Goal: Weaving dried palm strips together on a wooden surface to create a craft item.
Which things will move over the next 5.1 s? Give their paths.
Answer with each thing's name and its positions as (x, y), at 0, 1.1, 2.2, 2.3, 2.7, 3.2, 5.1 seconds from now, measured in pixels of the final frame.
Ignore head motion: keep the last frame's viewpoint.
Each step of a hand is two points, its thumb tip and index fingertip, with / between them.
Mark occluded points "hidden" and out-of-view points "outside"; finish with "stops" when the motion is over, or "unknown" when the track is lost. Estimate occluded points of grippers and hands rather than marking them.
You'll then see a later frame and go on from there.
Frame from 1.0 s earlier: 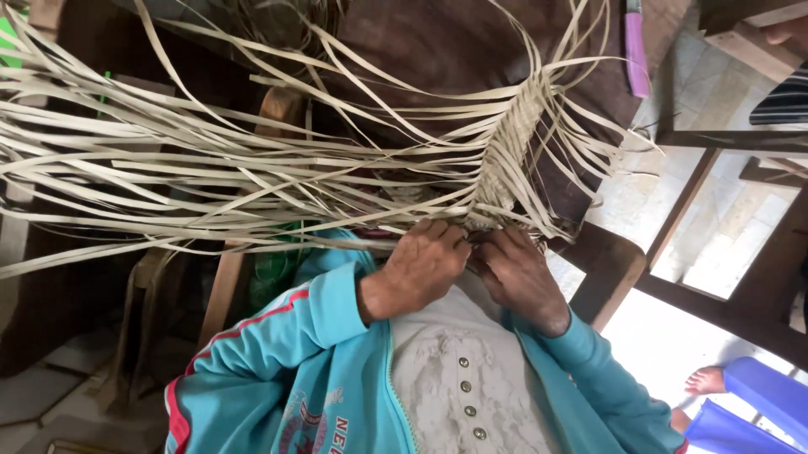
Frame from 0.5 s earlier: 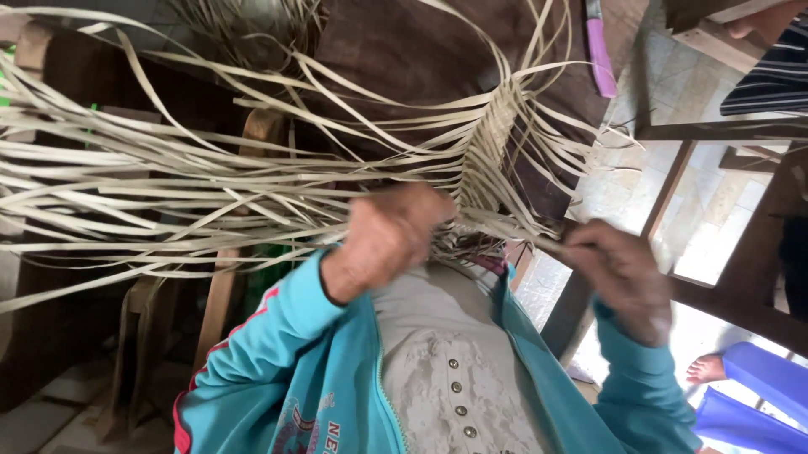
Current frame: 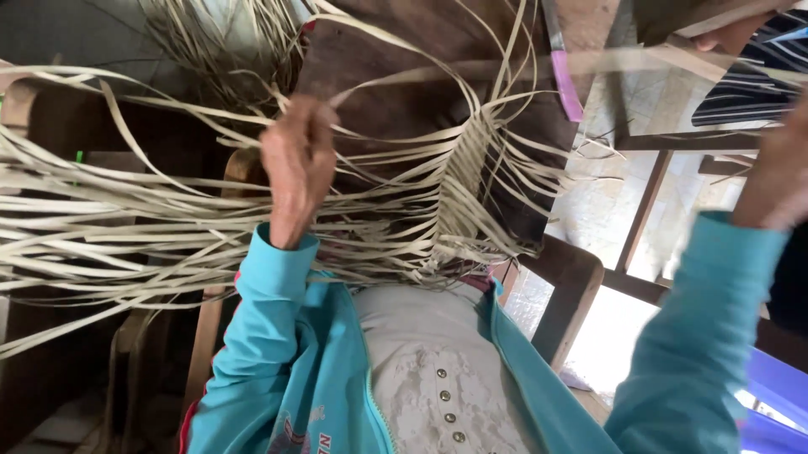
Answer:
knife with purple handle: (558, 57) outside (519, 126) (525, 110) (577, 100) (618, 99) (514, 128)
single dried palm strip: (530, 67) (513, 46) (483, 137) (483, 131) (442, 102) (362, 84) (460, 38)
left hand: (317, 118)/(329, 124) (432, 129)/(442, 138) (456, 138)/(461, 159) (436, 141)/(441, 154) (305, 116)/(303, 125) (58, 83)/(47, 94) (383, 1)/(396, 1)

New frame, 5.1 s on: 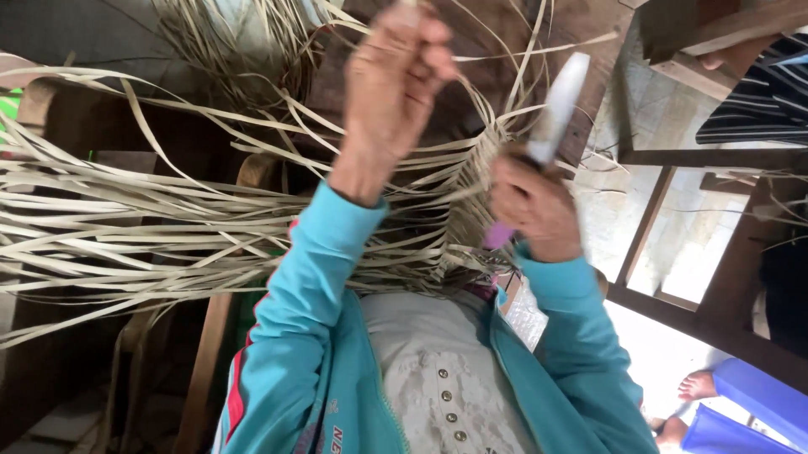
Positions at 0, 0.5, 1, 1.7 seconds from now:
knife with purple handle: (539, 149) (555, 152) (568, 154) (503, 95)
single dried palm strip: (486, 57) (541, 33) (448, 55) (400, 95)
left hand: (413, 18)/(425, 18) (272, 4)/(264, 7) (403, 61)/(412, 64) (489, 93)/(491, 99)
right hand: (534, 150)/(522, 170) (782, 99)/(771, 107) (576, 163)/(575, 154) (515, 97)/(503, 134)

